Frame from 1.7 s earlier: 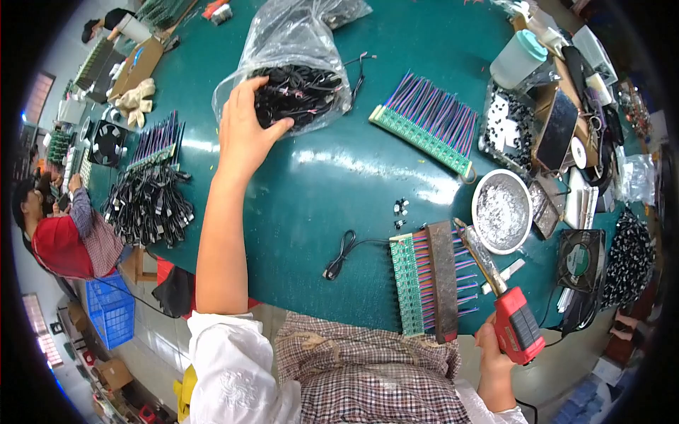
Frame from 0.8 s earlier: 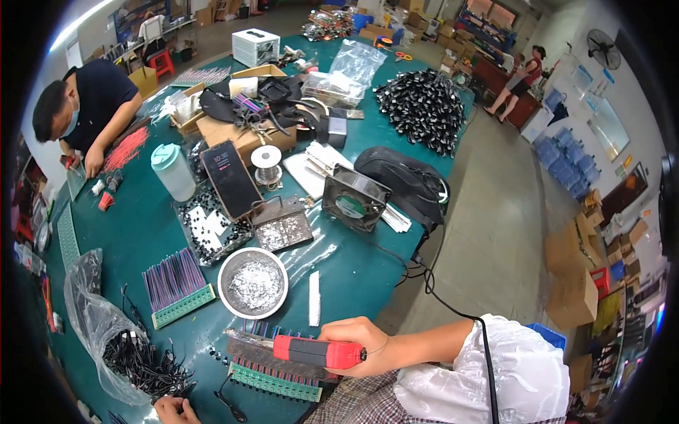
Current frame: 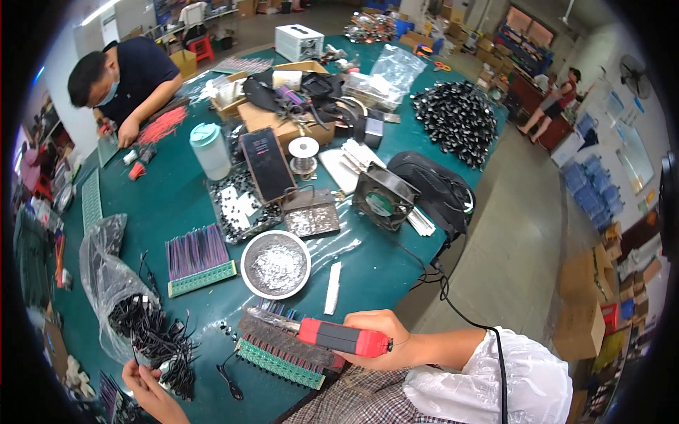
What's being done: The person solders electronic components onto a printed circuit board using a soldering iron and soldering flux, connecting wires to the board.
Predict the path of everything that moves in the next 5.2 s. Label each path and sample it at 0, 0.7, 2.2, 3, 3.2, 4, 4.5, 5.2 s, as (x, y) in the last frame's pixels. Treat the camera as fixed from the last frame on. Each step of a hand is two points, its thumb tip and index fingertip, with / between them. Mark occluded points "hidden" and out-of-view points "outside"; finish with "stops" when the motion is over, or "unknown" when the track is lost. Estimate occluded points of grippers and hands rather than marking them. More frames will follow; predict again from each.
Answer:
red soldering gun: (334, 336) (319, 306) (369, 317) (352, 337) (351, 338) (387, 320) (375, 333) (389, 319)
coiled black USB cable: (143, 373) (272, 385) (247, 369) (248, 363) (249, 364) (242, 354) hidden hidden
left hand: (139, 365)/(133, 360) (276, 369)/(277, 371) (251, 360)/(248, 364) (248, 352)/(245, 354) stops
right hand: (340, 352)/(342, 340) (312, 361)/(302, 321) (362, 357)/(351, 334) (349, 359)/(339, 351) (349, 359)/(340, 352) (382, 360)/(368, 346) (371, 361)/(356, 355) (381, 356)/(369, 344)

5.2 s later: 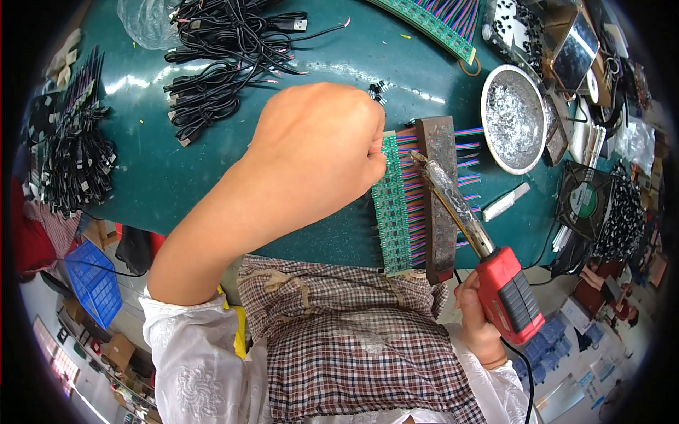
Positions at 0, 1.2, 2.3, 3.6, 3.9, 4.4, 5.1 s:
red soldering gun: (504, 288) (515, 279) (537, 229) (502, 277) (487, 279) (483, 275) (461, 270)
coiled black USB cable: hidden (217, 116) (326, 236) (347, 176) (346, 176) (351, 181) (325, 178)
left hand: (364, 149)/(353, 144) (197, 64)/(196, 54) (375, 229)/(372, 224) (370, 168)/(359, 171) (366, 166)/(355, 171) (365, 167)/(357, 174) (357, 168)/(350, 172)
right hand: (452, 299)/(461, 279) (472, 284)/(480, 278) (439, 272)/(487, 208) (450, 296)/(460, 275) (443, 296)/(451, 276) (440, 295)/(450, 275) (439, 284)/(453, 276)

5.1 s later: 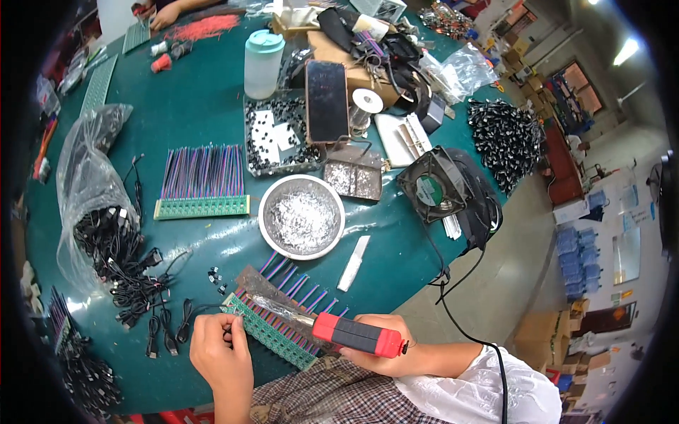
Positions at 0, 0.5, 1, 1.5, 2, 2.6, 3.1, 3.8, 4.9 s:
red soldering gun: (350, 334) (361, 317) (366, 316) (392, 324) (411, 326) (401, 327) (410, 321) (402, 307) (325, 301)
coiled black USB cable: (228, 335) (235, 321) (240, 328) (237, 330) (237, 327) (239, 325) (239, 324) (218, 367) (218, 367)
coiled black USB cable: (168, 331) (168, 331) (168, 331) (168, 331) (168, 331) (168, 331) (168, 331) (161, 308) (290, 367)
left hand: (237, 320)/(231, 326) (247, 319)/(240, 318) (251, 316)/(240, 319) (246, 319)/(236, 321) (243, 315)/(238, 318) (243, 316)/(237, 318) (244, 316)/(237, 319) (171, 294)/(164, 293) (295, 365)/(289, 362)
right hand: (341, 353)/(347, 342) (348, 339)/(351, 330) (350, 340)/(350, 325) (365, 354)/(363, 337) (386, 361)/(376, 346) (379, 360)/(370, 349) (385, 355)/(377, 343) (382, 332)/(384, 325) (308, 358)/(304, 323)

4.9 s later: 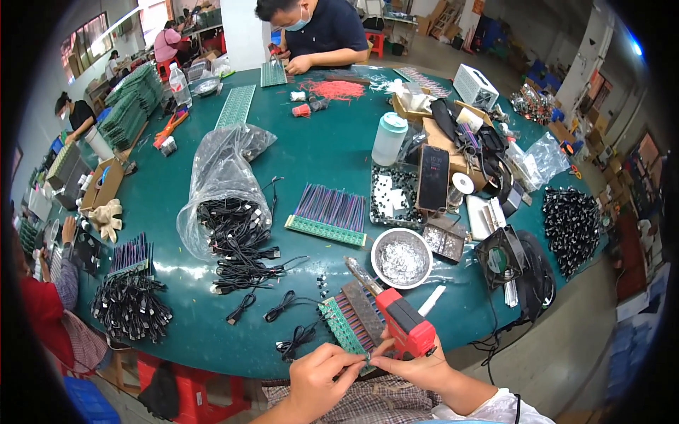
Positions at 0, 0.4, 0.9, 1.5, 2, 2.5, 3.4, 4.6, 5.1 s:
red soldering gun: (403, 320) (427, 317) (426, 312) (425, 311) (455, 307) (448, 304) (447, 314) (455, 358) (450, 357)
coiled black USB cable: (355, 364) (364, 365) (367, 363) (368, 364) (377, 346) (365, 349) (369, 367) (319, 324) (320, 321)
left hand: (361, 362)/(360, 357) (372, 365)/(368, 359) (373, 363)/(367, 360) (371, 366)/(364, 363) (242, 324)/(178, 302) (101, 290)/(47, 317) (378, 370)/(370, 363) (328, 322)/(326, 318) (329, 322)/(327, 317)
right hand: (372, 362)/(381, 333) (383, 358)/(398, 328) (382, 355)/(399, 322) (387, 357)/(403, 318) (408, 345)/(431, 310) (405, 344)/(427, 309) (391, 362)/(411, 321) (424, 388)/(424, 370) (419, 382)/(419, 369)

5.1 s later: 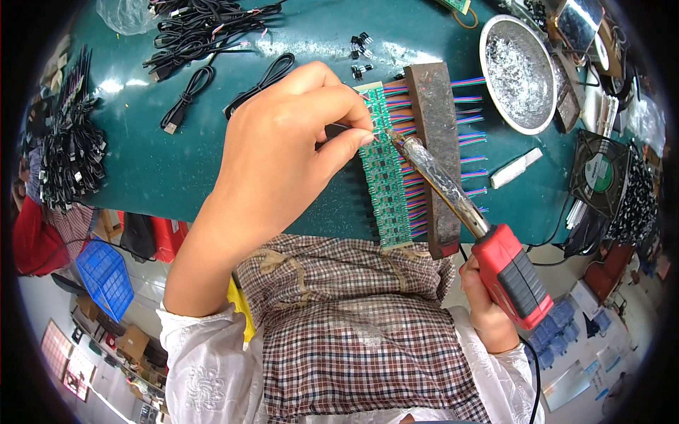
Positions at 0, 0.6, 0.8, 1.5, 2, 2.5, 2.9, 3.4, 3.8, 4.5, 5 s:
red soldering gun: (506, 267) (514, 272) (520, 274) (509, 281) (503, 279) (520, 276) (525, 263) (539, 266) (545, 262) (552, 251) (548, 224)
coiled black USB cable: (263, 82) (263, 82) (263, 82) (263, 82) (263, 82) (263, 82) (263, 82) (275, 82) (294, 142) (255, 149) (255, 149)
coiled black USB cable: (339, 129) (342, 129) (342, 129) (349, 145) (352, 146) (357, 144) (332, 150) (297, 158) stops
left hand: (355, 133)/(355, 124) (351, 130)/(353, 121) (350, 130)/(354, 121) (361, 138)/(354, 133) (363, 140)/(357, 135) (361, 138)/(356, 134) (335, 133)/(324, 124) (294, 91)/(295, 58) (284, 134)/(289, 120) outside unknown
right hand: (451, 276)/(462, 260) (453, 281)/(465, 261) (460, 286)/(472, 261) (454, 293)/(464, 272) (451, 289)/(461, 270) (462, 287)/(471, 267) (480, 269)/(492, 260) (492, 266)/(504, 256) (499, 262)/(511, 255) (510, 249)/(521, 243) (516, 227)/(522, 217)

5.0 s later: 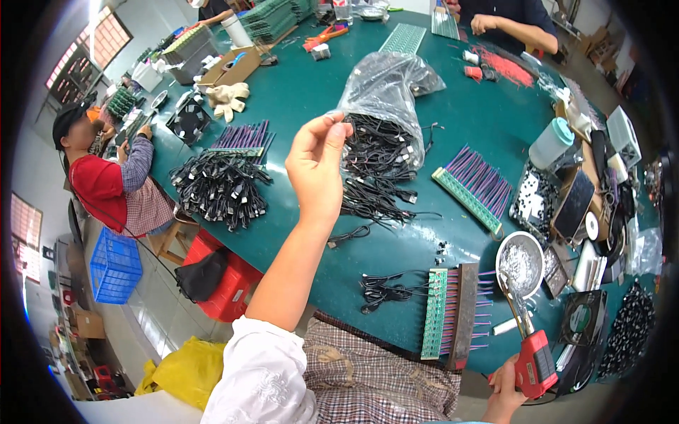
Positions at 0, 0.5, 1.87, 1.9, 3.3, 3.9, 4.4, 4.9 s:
red soldering gun: (535, 358) (514, 328) (514, 357) (522, 356) (522, 330) (519, 330) (520, 376) (490, 392)
coiled black USB cable: (346, 143) (457, 345) (416, 355) (412, 357) (447, 343) (443, 335) (416, 303) (417, 305)
left hand: (340, 127)/(340, 119) (449, 352)/(449, 345) (437, 359)/(436, 355) (436, 359)/(434, 355) (432, 348)/(438, 339) (434, 337)/(436, 333) (423, 298)/(424, 296) (424, 301)/(424, 299)
right hand: (510, 363)/(516, 357) (466, 349)/(497, 320) (463, 352)/(477, 343) (465, 350)/(480, 339) (447, 353)/(482, 313) (451, 348)/(477, 313) (474, 385)/(489, 367) (453, 395)/(464, 380)

